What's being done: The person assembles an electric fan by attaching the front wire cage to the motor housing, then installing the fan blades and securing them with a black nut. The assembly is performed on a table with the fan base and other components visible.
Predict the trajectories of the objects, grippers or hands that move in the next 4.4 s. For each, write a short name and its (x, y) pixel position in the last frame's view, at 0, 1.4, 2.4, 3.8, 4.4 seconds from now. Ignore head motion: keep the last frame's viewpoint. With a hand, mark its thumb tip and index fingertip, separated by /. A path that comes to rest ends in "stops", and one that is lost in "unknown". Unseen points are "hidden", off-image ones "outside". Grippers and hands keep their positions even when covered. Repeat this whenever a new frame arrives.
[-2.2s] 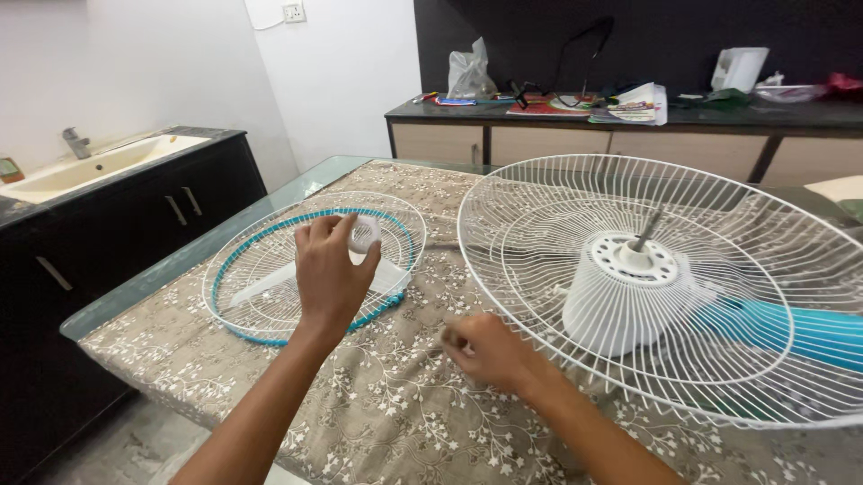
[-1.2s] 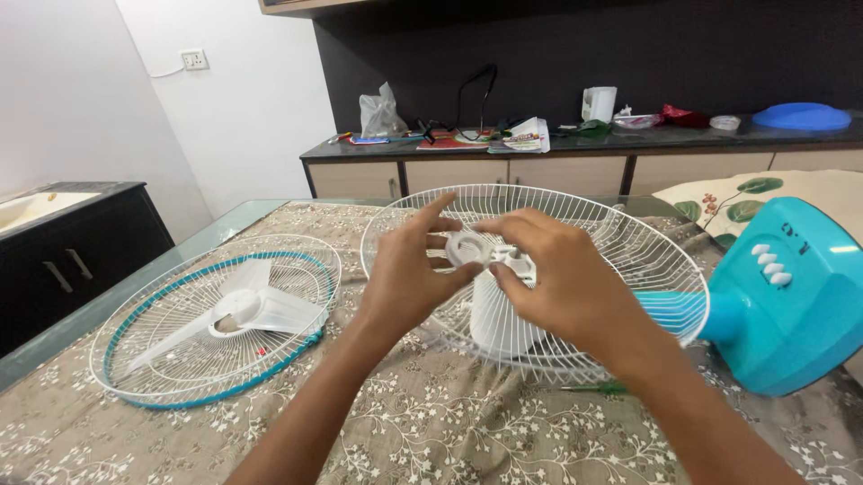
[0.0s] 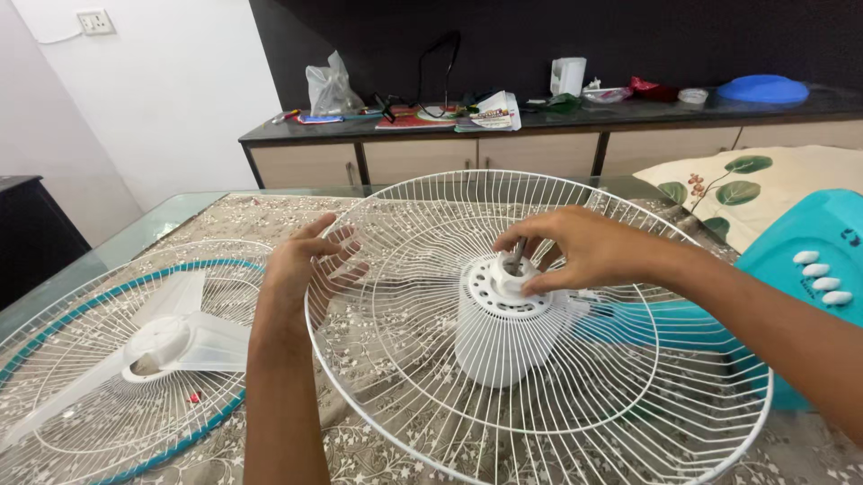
right hand: (520, 295)/(494, 245) (520, 299)/(519, 257) (523, 295)/(519, 268) (527, 289)/(507, 264) (523, 259)/(507, 239)

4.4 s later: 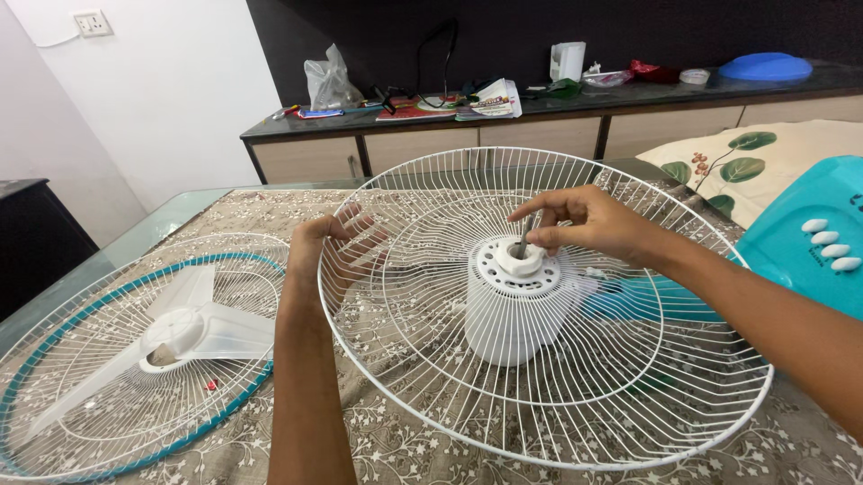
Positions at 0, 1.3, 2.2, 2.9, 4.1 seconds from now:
left hand: (344, 231)/(357, 207) (339, 235)/(350, 191) stops
right hand: (533, 241)/(516, 223) (555, 255)/(504, 207) (556, 258)/(500, 212) stops

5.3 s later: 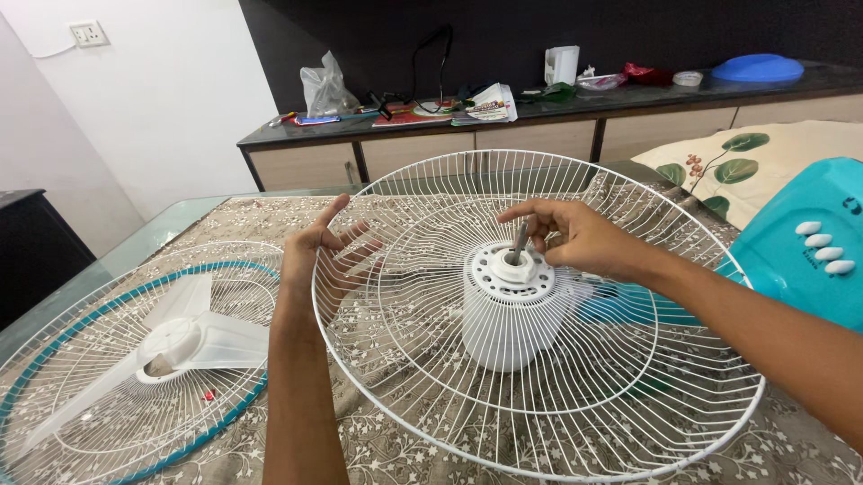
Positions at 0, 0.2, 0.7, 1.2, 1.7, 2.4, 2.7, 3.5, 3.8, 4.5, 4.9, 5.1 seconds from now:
white wire rear fan cage: (525, 292) (524, 292) (524, 293) (524, 294) (525, 294) (524, 293) (525, 293) (529, 290) (535, 294) (527, 289) (519, 283) (514, 265)
teal fan base with white motor: (697, 307) (697, 307) (697, 307) (697, 307) (697, 307) (697, 307) (697, 307) (697, 307) (697, 307) (728, 299) (706, 255) (699, 236)
left hand: (333, 242)/(344, 198) (334, 241)/(344, 197) (334, 242)/(344, 197) (335, 241)/(345, 197) (335, 241)/(344, 197) (334, 243)/(343, 199) (334, 242)/(345, 199) (336, 244)/(350, 201) (337, 241)/(349, 220) (337, 249)/(337, 220) (336, 250)/(337, 196) (343, 256)/(334, 192)
right hand: (547, 264)/(500, 220) (548, 265)/(506, 222) (542, 269)/(494, 216) (547, 264)/(500, 221) (545, 264)/(501, 219) (546, 266)/(492, 212) (552, 264)/(500, 218) (651, 201)/(618, 168) (732, 289)/(690, 234) (681, 323)/(664, 270) (661, 271)/(666, 236) (654, 256)/(647, 227)

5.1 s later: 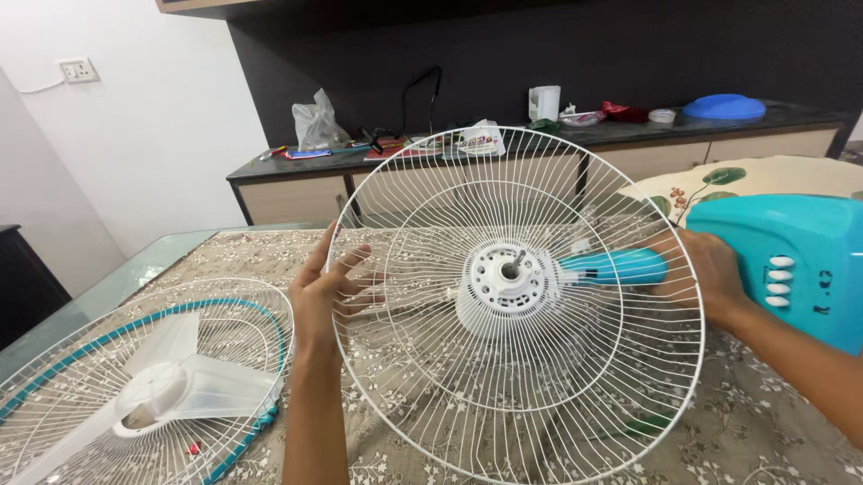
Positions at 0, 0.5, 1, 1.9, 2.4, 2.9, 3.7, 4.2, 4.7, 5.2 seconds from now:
left hand: (346, 286)/(337, 224) (349, 297)/(337, 235) (305, 296)/(350, 272) (451, 319)/(497, 328) (440, 320)/(487, 326) (436, 321)/(486, 326) (432, 318)/(485, 324) (430, 318)/(485, 322) (426, 319)/(480, 319) (420, 320)/(473, 316)
right hand: (645, 282)/(637, 255) (638, 289)/(631, 252) (675, 302)/(671, 250) (493, 311)/(508, 266) (490, 306)/(522, 274) (505, 315)/(505, 254) (494, 312)/(515, 262) (505, 308)/(494, 258) (502, 309)/(514, 267) (495, 313)/(518, 275)

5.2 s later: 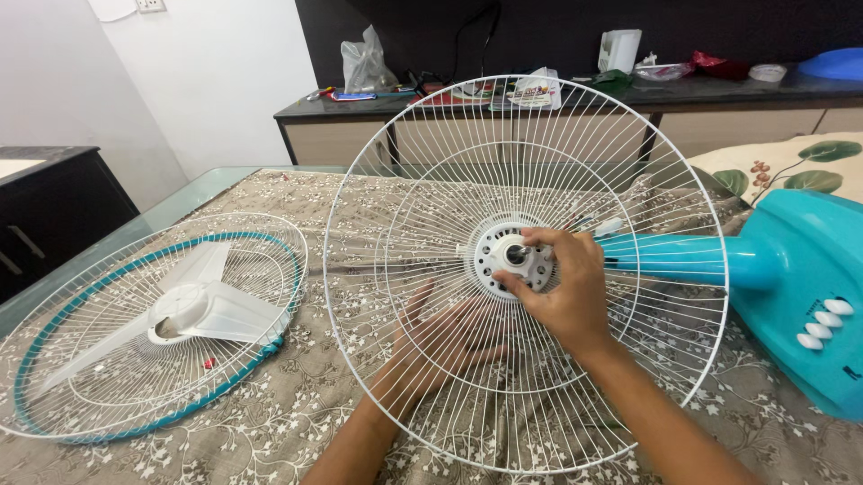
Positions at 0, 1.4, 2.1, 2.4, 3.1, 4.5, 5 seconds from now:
left hand: (417, 280)/(477, 282) (391, 275)/(445, 266) (394, 275)/(449, 266) (395, 275)/(449, 265) (394, 275)/(447, 265) (398, 275)/(450, 267) (403, 278)/(448, 268)
right hand: (496, 283)/(525, 245) (489, 271)/(529, 245) (528, 278)/(524, 212) (525, 276)/(511, 219) (516, 275)/(544, 262) (525, 279)/(519, 235) (509, 272)/(534, 246)

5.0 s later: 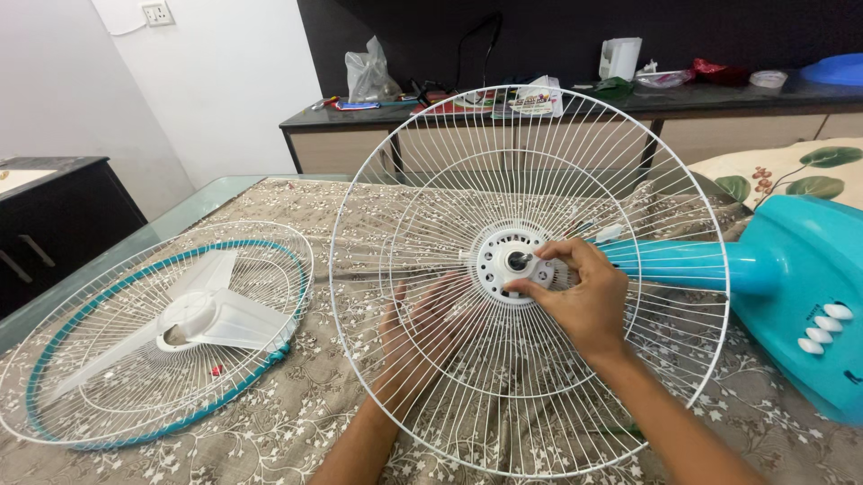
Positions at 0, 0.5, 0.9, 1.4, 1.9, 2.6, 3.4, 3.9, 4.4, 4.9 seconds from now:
left hand: (408, 289)/(453, 279) (371, 291)/(404, 274) (316, 253)/(333, 260) (514, 282)/(486, 235) (495, 279)/(499, 250) (490, 254)/(495, 244) (527, 287)/(505, 226) (507, 285)/(505, 229) (497, 266)/(504, 239) (541, 285)/(489, 214)
right hand: (512, 283)/(538, 257) (504, 289)/(538, 274) (506, 287)/(536, 268) (538, 280)/(543, 265) (537, 287)/(537, 282) (524, 296)/(528, 289) (527, 294)/(536, 244) (530, 299)/(543, 269) (531, 293)/(534, 279) (543, 297)/(524, 227)

